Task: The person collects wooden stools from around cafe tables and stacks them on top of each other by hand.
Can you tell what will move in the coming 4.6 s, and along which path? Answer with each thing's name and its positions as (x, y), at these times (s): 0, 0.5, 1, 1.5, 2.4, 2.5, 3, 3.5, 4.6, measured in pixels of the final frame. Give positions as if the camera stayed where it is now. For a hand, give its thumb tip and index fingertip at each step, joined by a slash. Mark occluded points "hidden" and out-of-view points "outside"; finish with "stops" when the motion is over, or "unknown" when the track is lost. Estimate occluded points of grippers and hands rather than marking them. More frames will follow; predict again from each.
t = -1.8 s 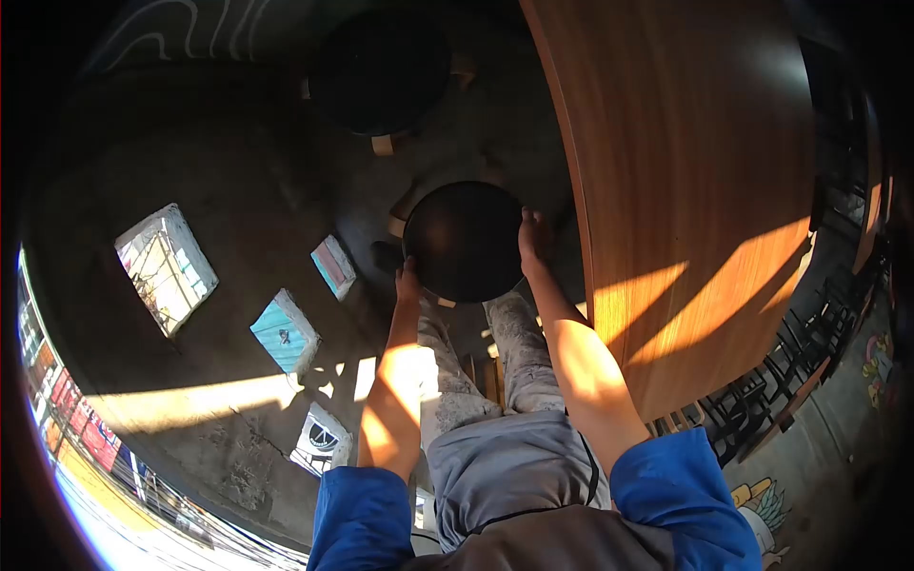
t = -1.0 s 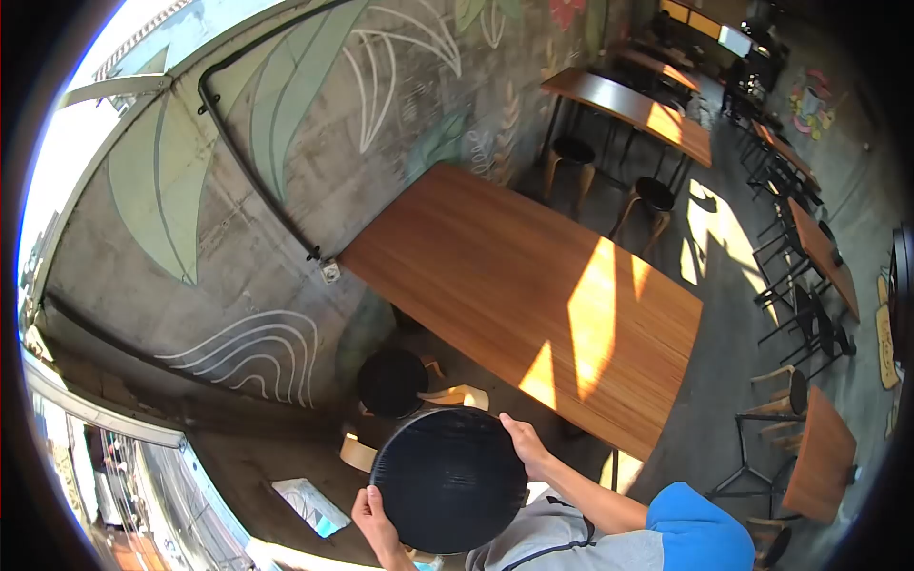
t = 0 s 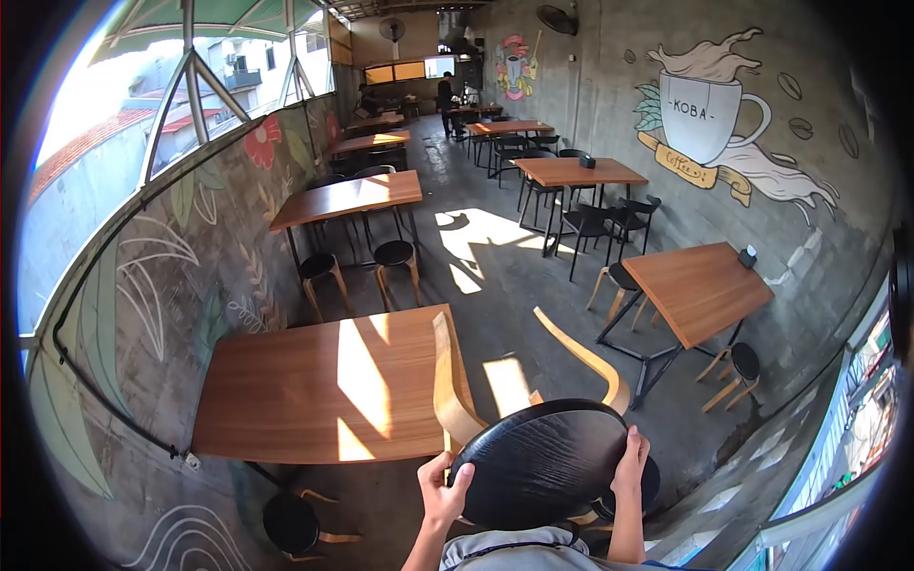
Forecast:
wooden stool with round black seat: (540, 464) (642, 452) (660, 469) (652, 472) (629, 486) stops
left hand: (472, 463)/(454, 477) (616, 412)/(602, 428) (666, 405)/(652, 411) (668, 411)/(654, 418) (637, 454)/(632, 449) (640, 447)/(637, 444) (579, 431)/(584, 431) (399, 431)/(397, 436) outside/(361, 570)
right hand: (634, 428)/(624, 432) (710, 437)/(696, 449) (715, 486)/(699, 498) (699, 492)/(682, 497) (657, 499)/(656, 502) (657, 499)/(656, 500) (598, 436)/(595, 436) (420, 429)/(421, 429) (323, 496)/(323, 495)

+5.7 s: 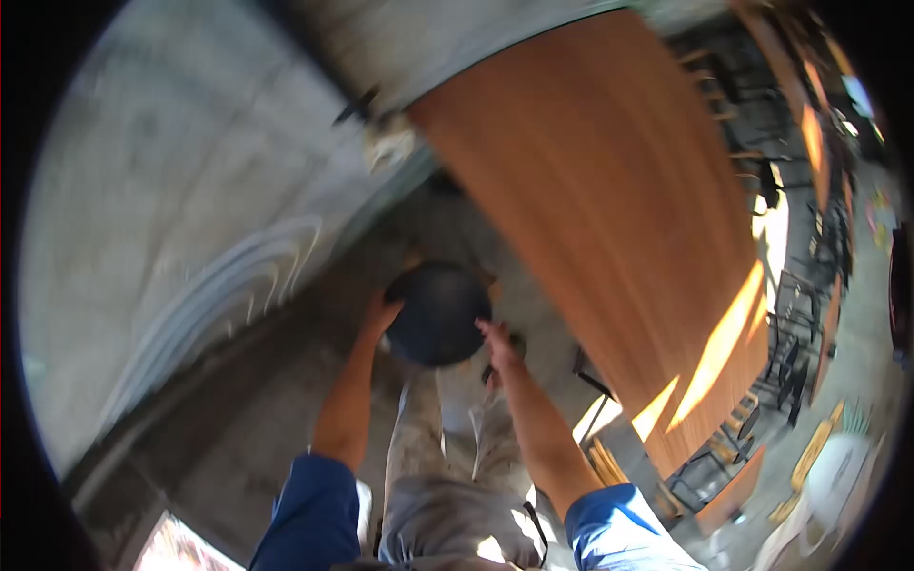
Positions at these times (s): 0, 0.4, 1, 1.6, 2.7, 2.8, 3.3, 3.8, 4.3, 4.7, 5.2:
wooden stool with round black seat: (437, 314) (479, 335) (493, 426) (567, 529) outside outside (622, 561) (628, 556) (611, 538) (612, 526) (610, 528)
left hand: (403, 299)/(394, 291) (454, 359)/(442, 353) (490, 468)/(476, 455) (584, 530)/(578, 518) outside/(663, 569) outside/(664, 566) (646, 557)/(639, 551) (648, 560)/(640, 557) (625, 538)/(617, 535) (628, 533)/(624, 528) (673, 536)/(668, 534)
right hand: (475, 322)/(487, 318) (493, 348)/(512, 339) (541, 413)/(524, 409) (591, 552)/(575, 548) outside outside outside (647, 569)/(638, 567) (633, 553)/(629, 551) (626, 538)/(626, 536) (659, 541)/(662, 537)

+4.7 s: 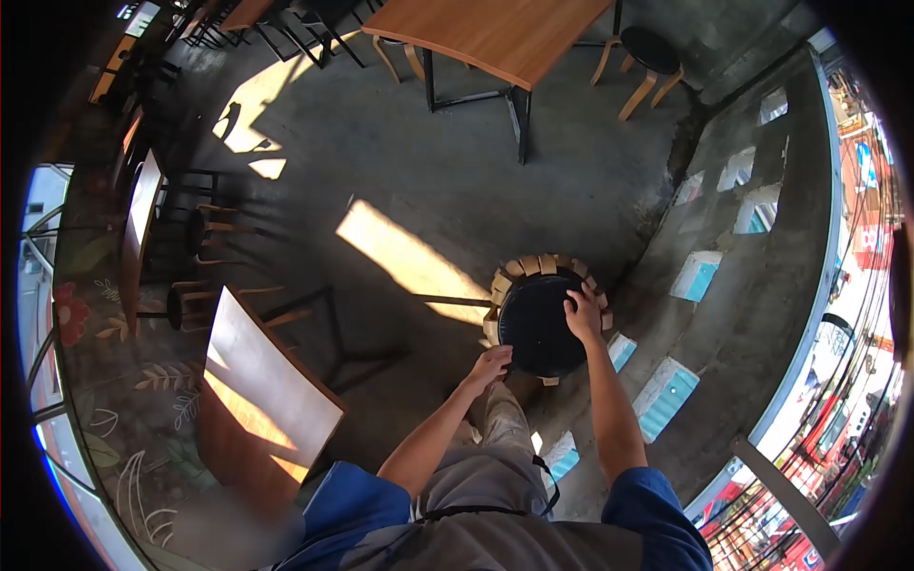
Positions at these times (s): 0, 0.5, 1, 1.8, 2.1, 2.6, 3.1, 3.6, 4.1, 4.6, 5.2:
wooden stool with round black seat: (394, 40) (394, 40) (394, 40) (394, 40) (394, 40) (394, 40) (394, 40) (394, 40) (416, 40) (398, 29) outside
left hand: (508, 354)/(510, 347) (420, 355)/(432, 349) (328, 271)/(338, 264) (213, 209)/(212, 213) (193, 143)/(193, 146) (228, 41)/(228, 38) outside (375, 16)/(374, 22) (418, 5)/(409, 20) outside/(391, 11) outside
right hand: (565, 303)/(570, 291) (463, 349)/(463, 335) (329, 252)/(332, 243) (188, 162)/(192, 163) (177, 114)/(178, 115) (244, 18)/(241, 16) outside outside outside outside outside

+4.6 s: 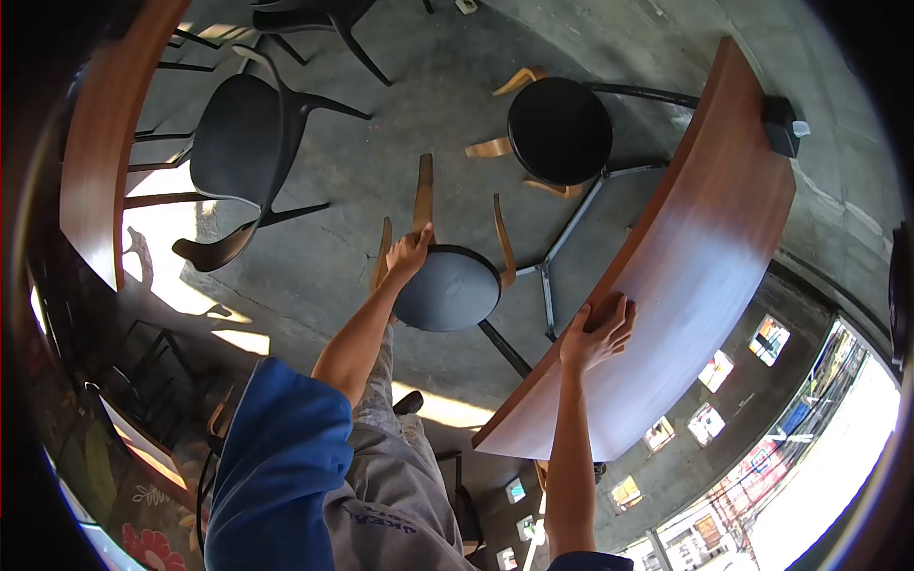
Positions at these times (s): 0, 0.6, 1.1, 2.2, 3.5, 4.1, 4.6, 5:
wooden stool with round black seat: (444, 288) (375, 453) outside outside (581, 535) (588, 525) (579, 516) (580, 514)
left hand: (431, 224)/(420, 242) (297, 446)/(298, 439) outside outside (607, 537)/(612, 530) (620, 526)/(623, 520) (608, 519)/(611, 511) (605, 515)/(607, 508)
right hand: (588, 305)/(626, 297) (527, 397)/(532, 363) outside outside (571, 558)/(572, 549) (577, 546)/(575, 537) (572, 534)/(568, 524) (575, 534)/(569, 525)

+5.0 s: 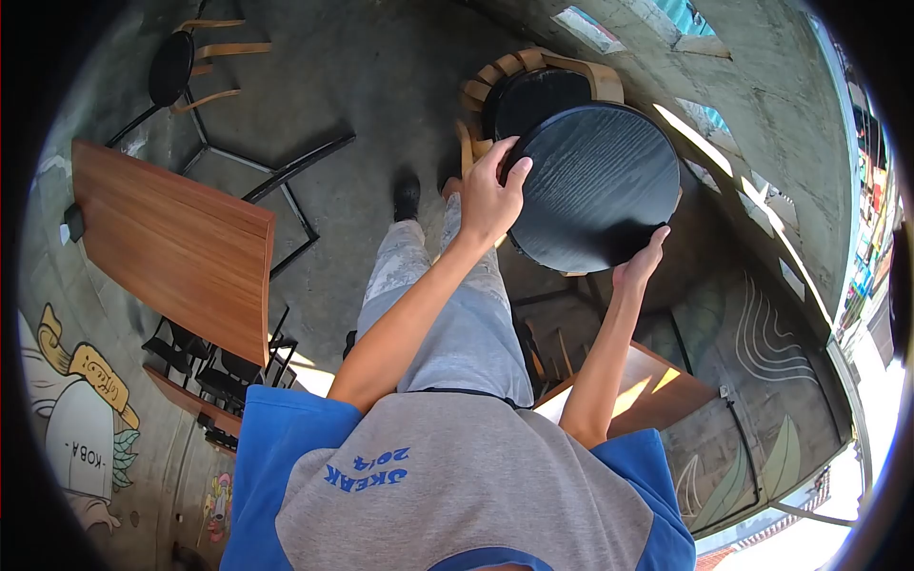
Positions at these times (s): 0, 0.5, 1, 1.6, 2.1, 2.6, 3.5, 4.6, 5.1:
wooden stool with round black seat: (591, 187) (562, 144) (557, 130) (559, 145) stops
left hand: (529, 160)/(516, 141) (502, 115)/(496, 102) (520, 140)/(505, 92) (481, 128)/(483, 113) (397, 334)/(394, 327) (503, 497)/(501, 497) (417, 505)/(417, 505) (482, 507)/(485, 507) (472, 473)/(474, 472)
right hand: (670, 226)/(649, 212) (639, 177)/(619, 169) (585, 156)/(626, 154) (587, 205)/(601, 194) (409, 386)/(416, 372) (405, 497)/(412, 491) (409, 511)/(410, 513) (473, 528)/(470, 528) (447, 474)/(446, 474)

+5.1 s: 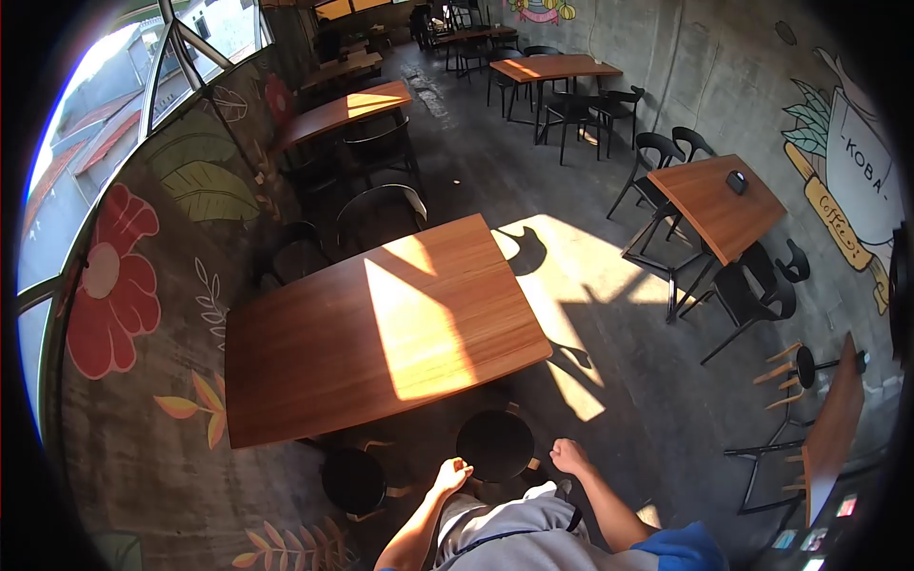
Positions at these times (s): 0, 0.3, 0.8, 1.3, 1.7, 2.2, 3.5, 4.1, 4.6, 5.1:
wooden stool with round black seat: (496, 444) (496, 444) (496, 444) (501, 452) (546, 477) (612, 474) (689, 323) (716, 283) (721, 285) (738, 291)
left hand: (473, 467)/(468, 470) (435, 479)/(433, 482) (453, 452)/(444, 451) (467, 445)/(463, 451) (515, 455)/(504, 461) (586, 438)/(575, 448) (642, 268)/(657, 283) (671, 239)/(681, 256) (684, 238)/(691, 257) (709, 237)/(712, 259)
right hand: (553, 451)/(558, 453) (546, 487)/(544, 490) (528, 451)/(541, 445) (536, 439)/(540, 444) (589, 474)/(585, 477) (665, 473)/(664, 481) (743, 335)/(737, 341) (763, 283)/(753, 290) (761, 286)/(755, 291) (778, 300)/(770, 310)

